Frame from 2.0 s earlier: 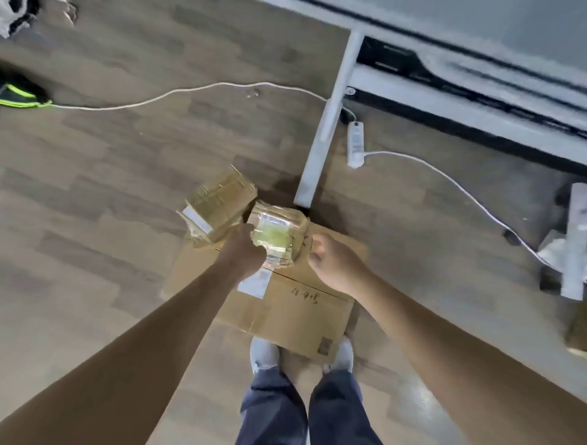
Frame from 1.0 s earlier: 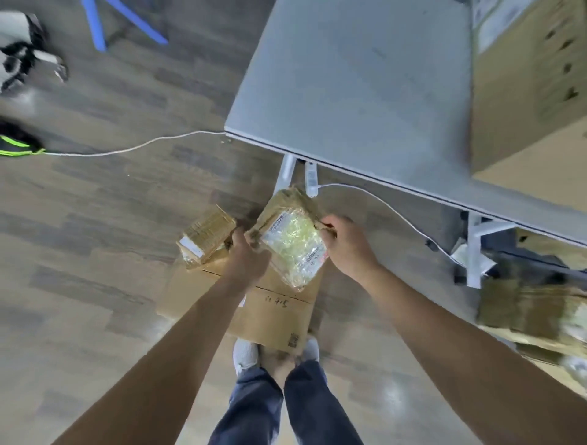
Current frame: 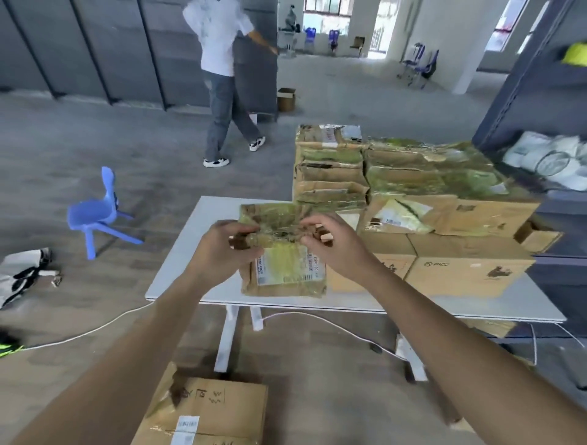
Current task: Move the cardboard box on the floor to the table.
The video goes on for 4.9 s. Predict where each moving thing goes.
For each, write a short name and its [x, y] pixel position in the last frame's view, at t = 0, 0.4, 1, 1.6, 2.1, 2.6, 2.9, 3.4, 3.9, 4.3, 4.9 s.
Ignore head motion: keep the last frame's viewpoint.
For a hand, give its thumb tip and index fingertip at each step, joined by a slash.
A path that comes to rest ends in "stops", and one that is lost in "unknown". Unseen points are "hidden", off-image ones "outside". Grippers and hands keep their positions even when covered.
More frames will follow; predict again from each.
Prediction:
crumpled yellow-taped box with barcode label: [282, 250] [390, 223] [434, 226] [411, 222] [405, 220] [410, 229] [402, 226] [338, 217] [327, 221] stops
yellow-taped box with pale label and red stamp: [341, 216] [341, 216] [341, 216] [341, 216] [328, 213] [331, 218] [324, 213] [281, 146] [334, 146] [391, 154] [439, 190]
left hand: [262, 253]/[260, 230] [363, 227]/[363, 203] [386, 218]/[376, 190] [376, 236]/[363, 206] [363, 232]/[360, 206] [318, 214]/[328, 204] [301, 203]/[310, 194] [248, 151]/[260, 134] [299, 145]/[313, 133] [365, 150]/[381, 140] [399, 163]/[399, 148]
right hand: [304, 239]/[300, 226] [409, 230]/[410, 187] [447, 229]/[449, 210] [426, 236]/[433, 217] [422, 236]/[427, 220] [430, 240]/[435, 223] [420, 237]/[425, 220] [361, 224]/[362, 209] [346, 226]/[358, 210] [413, 182]/[448, 135] [456, 201]/[481, 168]

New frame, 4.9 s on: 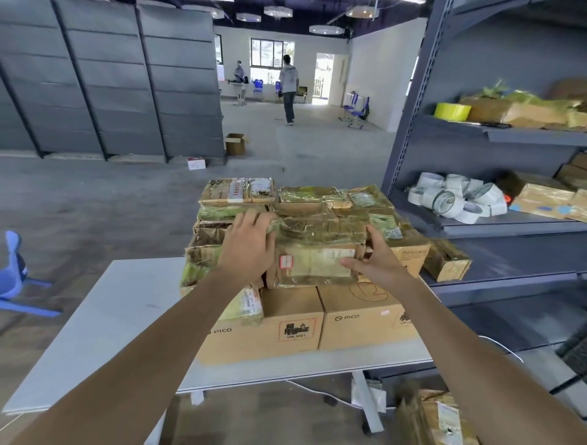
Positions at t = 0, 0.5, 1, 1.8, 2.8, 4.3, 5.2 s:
yellow-taped box with pale label and red stamp: [316, 252] [297, 283] stops
left hand: [270, 230]/[272, 214] [253, 279]/[247, 271] [266, 289]/[247, 267] [249, 318]/[239, 291] outside outside outside
right hand: [337, 260]/[361, 223] [314, 293]/[328, 254] [313, 290]/[323, 281] [297, 325]/[315, 307] outside outside outside

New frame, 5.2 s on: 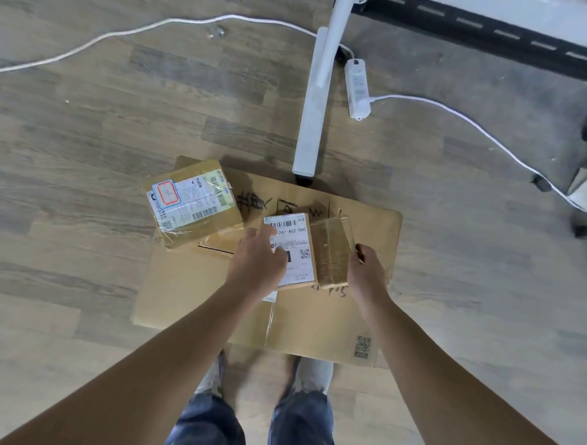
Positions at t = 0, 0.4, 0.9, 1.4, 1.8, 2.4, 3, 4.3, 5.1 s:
brown box with 6131 sticker: [193, 204] [193, 204] [194, 199] [167, 185] hidden hidden hidden hidden hidden
left hand: [275, 245]/[274, 227] [275, 239]/[275, 221] [187, 206]/[185, 188] [137, 187]/[116, 172] unknown
right hand: [356, 250]/[356, 243] [337, 239]/[341, 224] [251, 193]/[251, 178] [207, 175]/[208, 190] unknown

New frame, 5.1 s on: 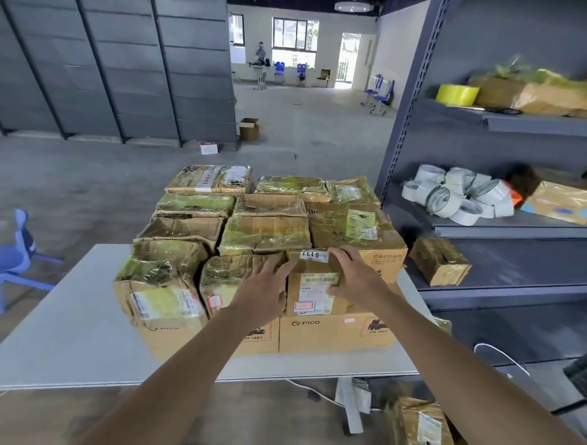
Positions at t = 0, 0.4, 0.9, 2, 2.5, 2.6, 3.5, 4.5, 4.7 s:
left hand: [283, 288]/[295, 254] [292, 285]/[301, 257] [304, 285]/[311, 259] outside outside outside outside outside outside
right hand: [327, 290]/[329, 249] [325, 290]/[328, 248] [344, 282]/[345, 254] outside outside outside outside outside outside

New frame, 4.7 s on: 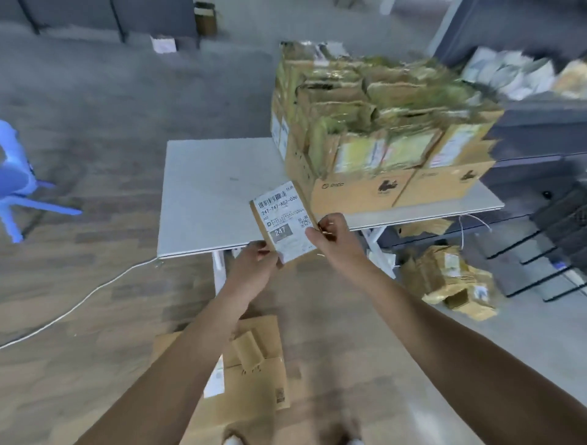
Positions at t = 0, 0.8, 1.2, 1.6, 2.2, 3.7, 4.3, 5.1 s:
small box with white 247 label: [285, 222] [567, 172] [586, 145] [551, 113] [529, 106] [482, 137] stops
left hand: [282, 256]/[279, 251] [564, 201]/[525, 186] [586, 162]/[545, 156] [548, 122]/[519, 118] [521, 110]/[507, 111] [471, 138]/[475, 111] [473, 138]/[479, 114] [473, 140]/[480, 113]
right hand: [306, 230]/[319, 228] [581, 183]/[573, 183] outside/[584, 159] [564, 124]/[554, 125] [541, 105]/[520, 104] [497, 145]/[488, 117] [490, 143]/[483, 121] [484, 142]/[479, 106]

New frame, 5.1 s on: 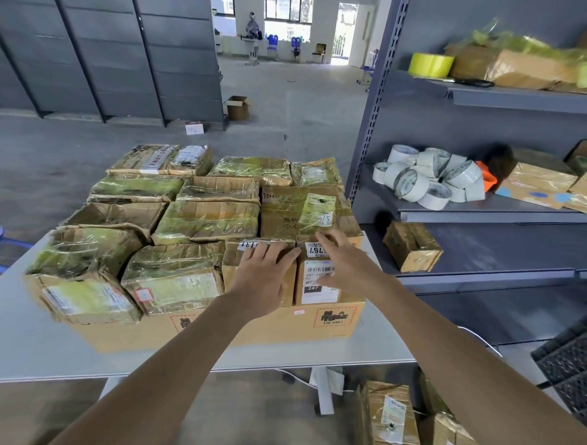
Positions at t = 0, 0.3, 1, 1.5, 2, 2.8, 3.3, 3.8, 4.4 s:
left hand: [282, 282]/[295, 245] [284, 280]/[298, 246] [271, 306]/[286, 278] outside/[220, 405] outside outside outside outside outside
right hand: [318, 280]/[315, 231] [315, 280]/[316, 232] [319, 312]/[334, 265] [282, 412]/[294, 348] outside outside outside outside outside

